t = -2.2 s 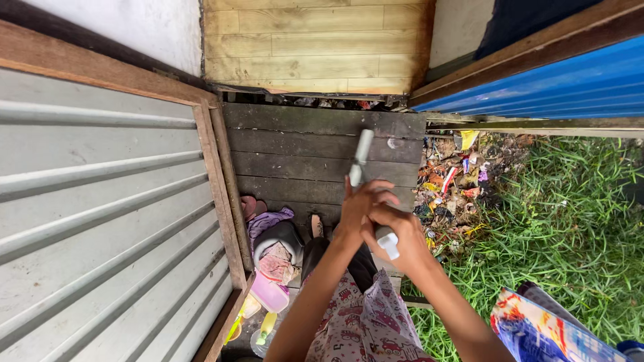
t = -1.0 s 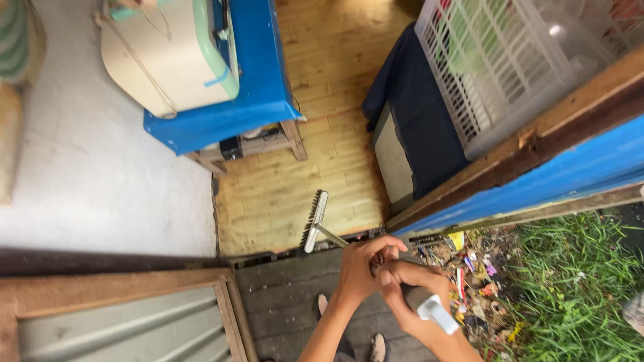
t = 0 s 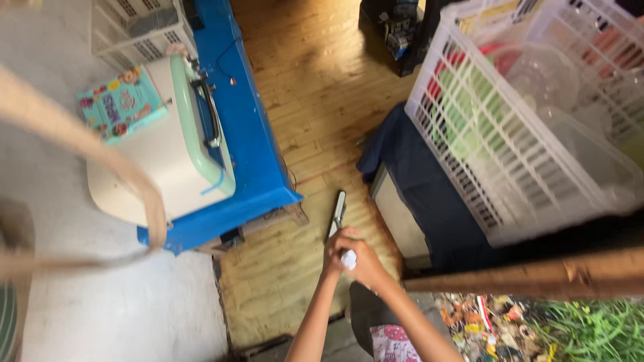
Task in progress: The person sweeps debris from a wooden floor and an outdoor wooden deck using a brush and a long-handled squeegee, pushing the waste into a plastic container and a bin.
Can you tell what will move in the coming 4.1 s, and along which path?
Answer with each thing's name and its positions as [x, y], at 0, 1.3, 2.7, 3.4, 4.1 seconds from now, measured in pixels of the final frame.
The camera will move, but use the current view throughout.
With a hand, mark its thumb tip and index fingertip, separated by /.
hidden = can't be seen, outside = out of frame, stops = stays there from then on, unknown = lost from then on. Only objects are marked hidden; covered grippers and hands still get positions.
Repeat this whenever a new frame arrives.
long-handled brush with white head and black bristles: [339, 223] [317, 94] outside outside outside
left hand: [353, 245]/[356, 237] [302, 94]/[278, 70] outside outside outside
right hand: [332, 258]/[338, 256] [310, 80]/[328, 50] outside outside outside

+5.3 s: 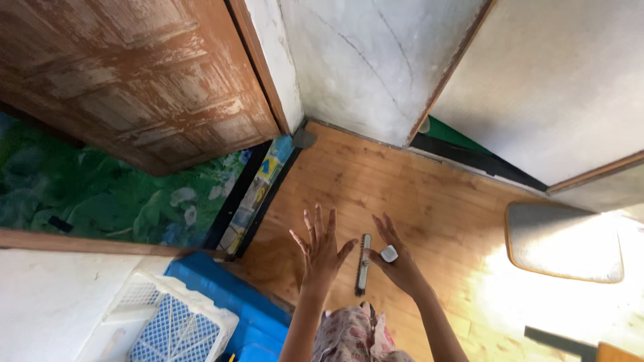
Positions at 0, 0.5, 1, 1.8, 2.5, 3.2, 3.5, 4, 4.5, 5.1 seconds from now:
long-handled brush with white head and black bristles: [372, 257] [352, 159] [335, 101] [335, 44] [327, 77] [328, 99] [326, 99] [356, 128] [338, 112] [350, 119]
left hand: [357, 241]/[331, 209] [341, 160]/[319, 133] [325, 106]/[308, 81] [323, 76]/[322, 50] [317, 105]/[328, 99] [330, 125]/[332, 123] [327, 128]/[326, 127] [352, 155]/[349, 155] [339, 143]/[339, 142] [359, 148]/[357, 148]
right hand: [366, 252]/[377, 215] [346, 154]/[357, 125] [333, 96]/[336, 78] [322, 47]/[325, 42] [304, 71]/[316, 69] [328, 119]/[329, 120] [325, 123]/[329, 120] [340, 134]/[347, 137] [335, 136]/[335, 137] [348, 133]/[351, 133]

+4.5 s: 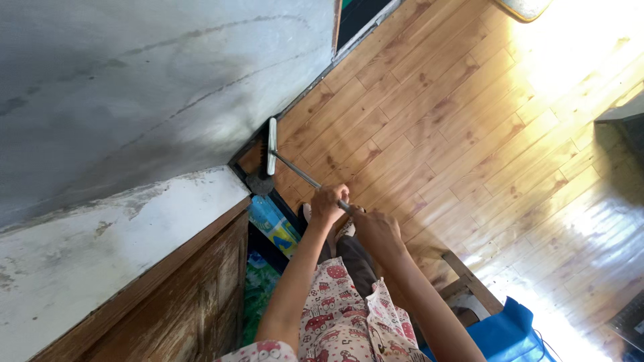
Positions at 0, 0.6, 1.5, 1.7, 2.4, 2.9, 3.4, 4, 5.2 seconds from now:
long-handled brush with white head and black bristles: [306, 178] [344, 181] [274, 171] [257, 171] [256, 157] [269, 156] [317, 136] [299, 138] [403, 102]
left hand: [349, 195]/[348, 193] [389, 185]/[383, 185] [318, 165]/[316, 164] [299, 166]/[299, 163] [313, 157]/[313, 153] [316, 169]/[316, 172] [353, 165]/[352, 168] [335, 173]/[332, 176] [431, 146]/[429, 149]
right hand: [366, 219]/[361, 215] [404, 226]/[397, 213] [325, 187]/[320, 187] [303, 179]/[301, 180] [303, 142]/[319, 153] [321, 168]/[321, 172] [341, 185]/[345, 178] [333, 183]/[332, 185] [446, 150]/[446, 144]

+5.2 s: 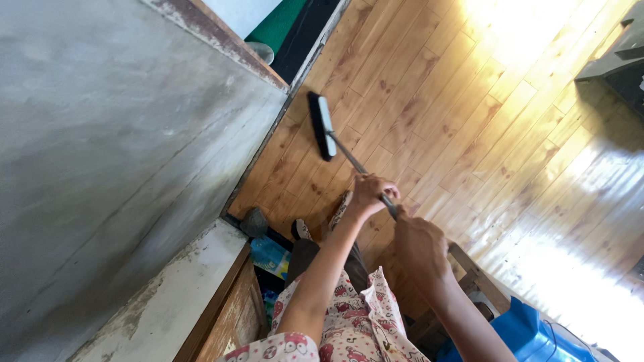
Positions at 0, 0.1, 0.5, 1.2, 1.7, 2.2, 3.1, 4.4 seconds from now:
long-handled brush with white head and black bristles: [356, 165] [367, 163] [331, 160] [416, 168] [409, 174] [413, 137] [403, 88] [507, 72]
left hand: [397, 194]/[396, 197] [402, 193]/[399, 200] [367, 184]/[364, 190] [440, 196]/[437, 200] [434, 203]/[434, 201] [436, 178]/[429, 179] [411, 137]/[417, 132] [460, 122]/[464, 128]
right hand: [402, 223]/[403, 211] [410, 222]/[414, 210] [381, 215]/[383, 205] [456, 242]/[458, 224] [442, 235]/[442, 228] [451, 217]/[455, 201] [422, 157]/[425, 142] [499, 103]/[507, 100]

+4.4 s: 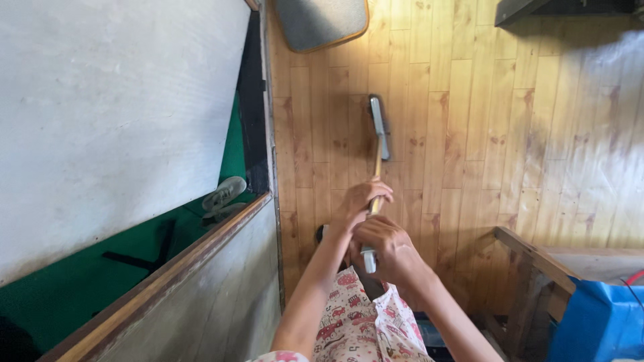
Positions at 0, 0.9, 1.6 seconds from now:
long-handled brush with white head and black bristles: [377, 169] [450, 141] [437, 158]
left hand: [385, 195]/[391, 200] [443, 168]/[443, 168] [431, 187]/[431, 180]
right hand: [357, 250]/[360, 246] [401, 206]/[413, 207] [380, 221]/[387, 218]

